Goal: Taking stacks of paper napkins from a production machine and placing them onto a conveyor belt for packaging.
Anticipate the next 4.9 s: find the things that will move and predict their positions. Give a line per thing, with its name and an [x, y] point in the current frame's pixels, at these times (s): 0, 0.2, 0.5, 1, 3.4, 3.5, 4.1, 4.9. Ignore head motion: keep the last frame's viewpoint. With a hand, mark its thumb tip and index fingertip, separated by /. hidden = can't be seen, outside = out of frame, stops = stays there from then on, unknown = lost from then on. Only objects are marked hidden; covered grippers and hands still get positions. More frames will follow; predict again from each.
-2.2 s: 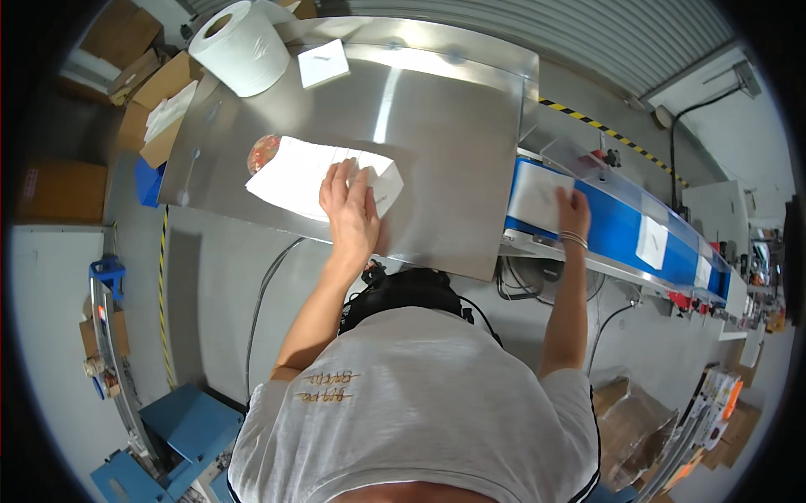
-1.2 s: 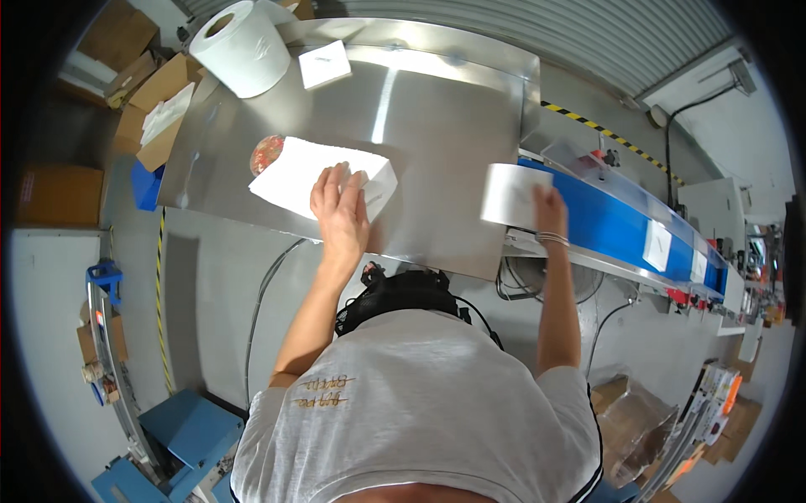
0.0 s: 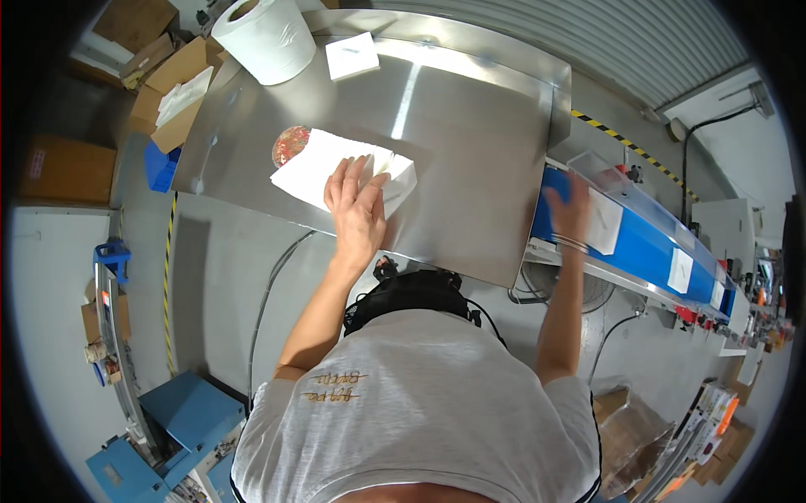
small white napkin stack: [401, 182] [419, 195] [471, 203] [558, 199] [708, 283] [708, 283] [708, 283] hidden
small white napkin stack: hidden hidden hidden hidden [333, 171] [347, 171] [568, 199] [706, 281]
left hand: [374, 195]/[383, 178] [378, 203]/[388, 188] [357, 192]/[358, 168] [358, 193]/[365, 174] [347, 188]/[355, 170] [349, 188]/[355, 169] [333, 182]/[339, 164] [322, 177]/[325, 156]
right hand: [548, 192]/[566, 171] [421, 202]/[416, 164] [478, 188]/[485, 184] [573, 192]/[583, 193] [419, 184]/[420, 155] [404, 183]/[404, 155] [581, 193]/[602, 197] [534, 178]/[539, 190]

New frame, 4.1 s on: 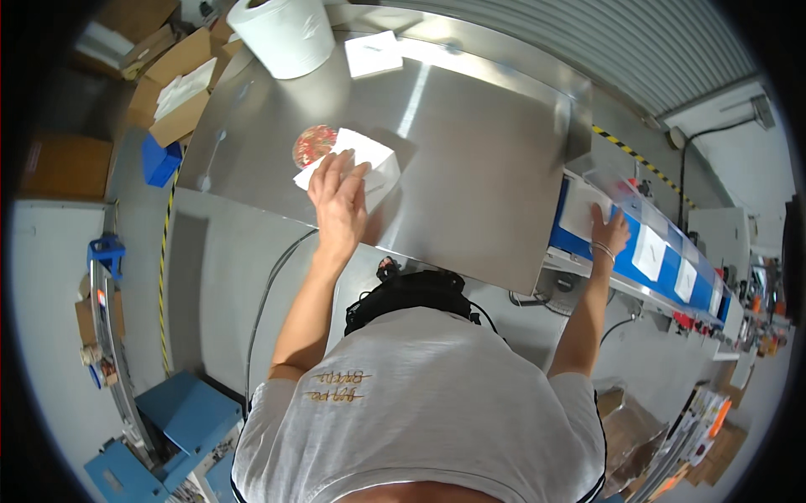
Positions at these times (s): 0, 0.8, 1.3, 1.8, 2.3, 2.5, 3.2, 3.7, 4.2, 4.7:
small white napkin stack: [582, 210] [707, 294] [707, 294] [707, 294] [707, 294] [707, 294] [707, 294] hidden hidden hidden
small white napkin stack: hidden [530, 196] [658, 258] [658, 258] [658, 258] [658, 258] [658, 258] [658, 258] [658, 258] hidden
small white napkin stack: hidden hidden [375, 177] [504, 194] [612, 227] [621, 232] stops
small white napkin stack: hidden hidden hidden hidden hidden hidden [542, 223] [705, 302] stops
stack of white napkins: [350, 170] [345, 166] [342, 161] [367, 166] [497, 215] [494, 214] [485, 210] [555, 260] [617, 240] [680, 286]
left hand: [359, 186]/[367, 167] [347, 180]/[352, 158] [352, 186]/[365, 173] [361, 180]/[359, 158] [471, 227]/[487, 206] [468, 227]/[485, 208] [457, 215]/[460, 193] [513, 242]/[523, 231] [549, 225]/[552, 208] [515, 228]/[515, 228]
right hand: [593, 204]/[612, 209] [551, 188]/[553, 200] [441, 183]/[443, 154] [519, 181]/[522, 181] [613, 224]/[631, 219] [563, 217]/[574, 202] [564, 215]/[562, 213] [603, 230]/[605, 219] [610, 223]/[605, 220] [603, 303]/[602, 303]

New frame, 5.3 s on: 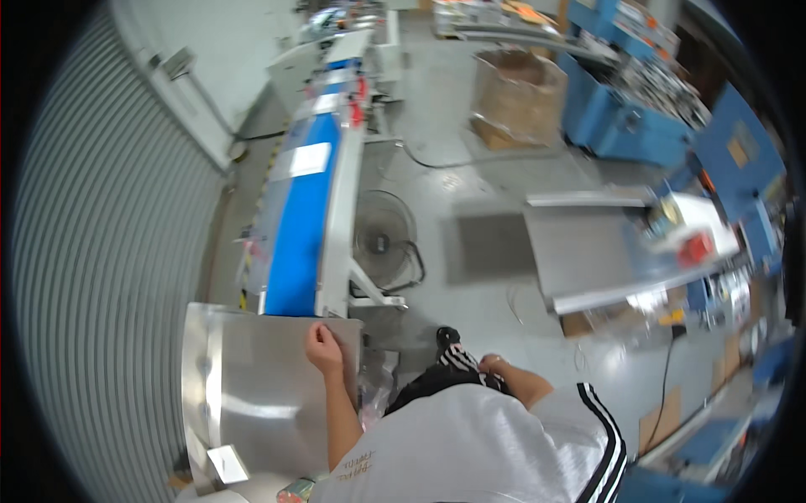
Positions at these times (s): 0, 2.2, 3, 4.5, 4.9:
long row of white napkins: [699, 214] [699, 214] [695, 205] [674, 214] [675, 214]
clear jar with pale yellow contents: [662, 219] [661, 210] [647, 257] stops
left hand: [321, 328]/[320, 325] [655, 237]/[654, 216] [660, 219]/[648, 219] [657, 208]/[637, 209] [658, 208]/[637, 208]
right hand: [476, 368]/[479, 368] [671, 239]/[673, 228] [658, 224]/[658, 212] [703, 204]/[702, 206] [700, 204]/[700, 205]

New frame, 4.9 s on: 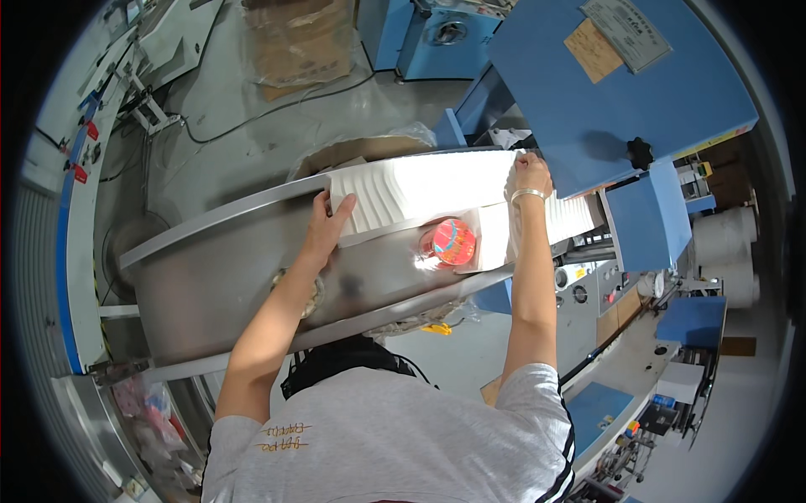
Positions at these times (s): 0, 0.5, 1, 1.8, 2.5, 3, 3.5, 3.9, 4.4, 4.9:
right hand: [522, 160]/[523, 160] [517, 161]/[521, 163] [505, 162]/[516, 170] [532, 197]/[536, 186] [506, 169]/[513, 164] [509, 170]/[516, 165] [510, 165]/[515, 164] [505, 160]/[511, 161] [511, 158]/[512, 158] [514, 160]/[514, 159]

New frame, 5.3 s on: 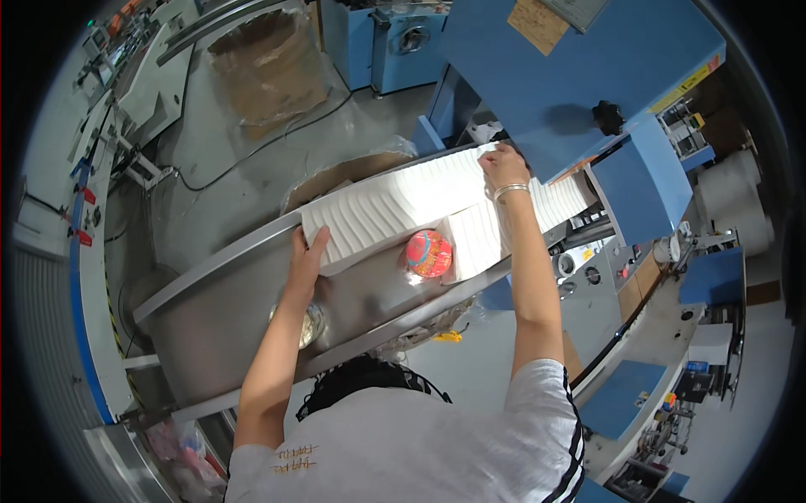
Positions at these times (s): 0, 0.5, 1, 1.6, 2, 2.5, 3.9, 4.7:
long row of white napkins: [401, 204] [389, 208] [334, 229] [221, 304] [221, 311] [284, 286] [300, 272] [218, 347]
clear jar with pale yellow contents: [310, 326] [310, 326] [310, 326] [310, 326] [310, 326] [310, 326] [435, 190] [390, 237]
left hand: [324, 228]/[312, 222] [335, 222]/[314, 222] [288, 238]/[282, 232] [177, 303]/[184, 291] [183, 311]/[187, 295] [233, 281]/[227, 262] [226, 286]/[220, 269] [189, 337]/[188, 315]
right hand: [481, 160]/[482, 160] [456, 164]/[475, 171] [394, 173]/[418, 171] [254, 256]/[282, 247] [270, 256]/[306, 249] [297, 311]/[337, 280] [409, 192]/[427, 198] [292, 308]/[314, 306]

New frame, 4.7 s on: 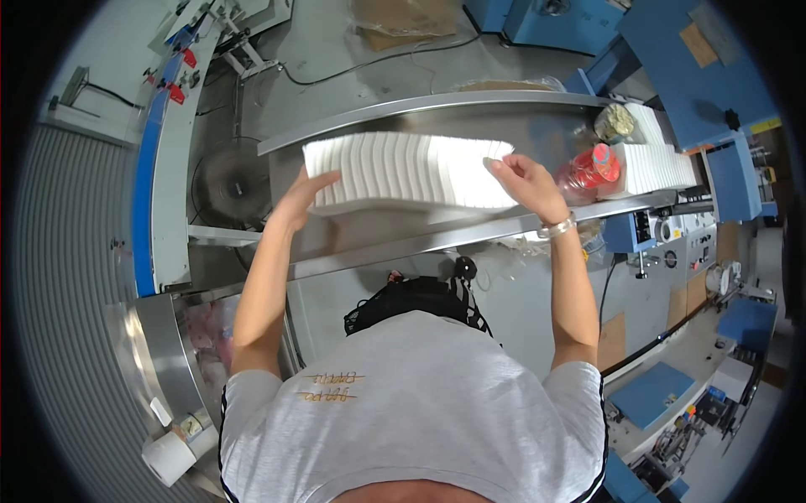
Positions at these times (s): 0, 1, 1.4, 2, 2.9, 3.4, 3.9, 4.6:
long row of white napkins: [409, 172] [343, 199] [163, 312] [152, 382] [135, 365] stops
small white napkin stack: hidden hidden hidden hidden hidden [122, 316] [134, 308] [118, 226]
left hand: [339, 172]/[330, 157] [314, 206]/[299, 184] [191, 293]/[181, 277] [169, 396]/[182, 402] [141, 307]/[133, 322] [154, 317]/[144, 317] [150, 310]/[143, 315] [157, 322]/[149, 320]
right hand: [500, 158]/[507, 170] [432, 185]/[431, 158] [250, 210]/[250, 172] [159, 330]/[149, 333] [155, 301]/[158, 305] [152, 299]/[146, 306] [155, 299]/[151, 306] [151, 296]/[144, 303]

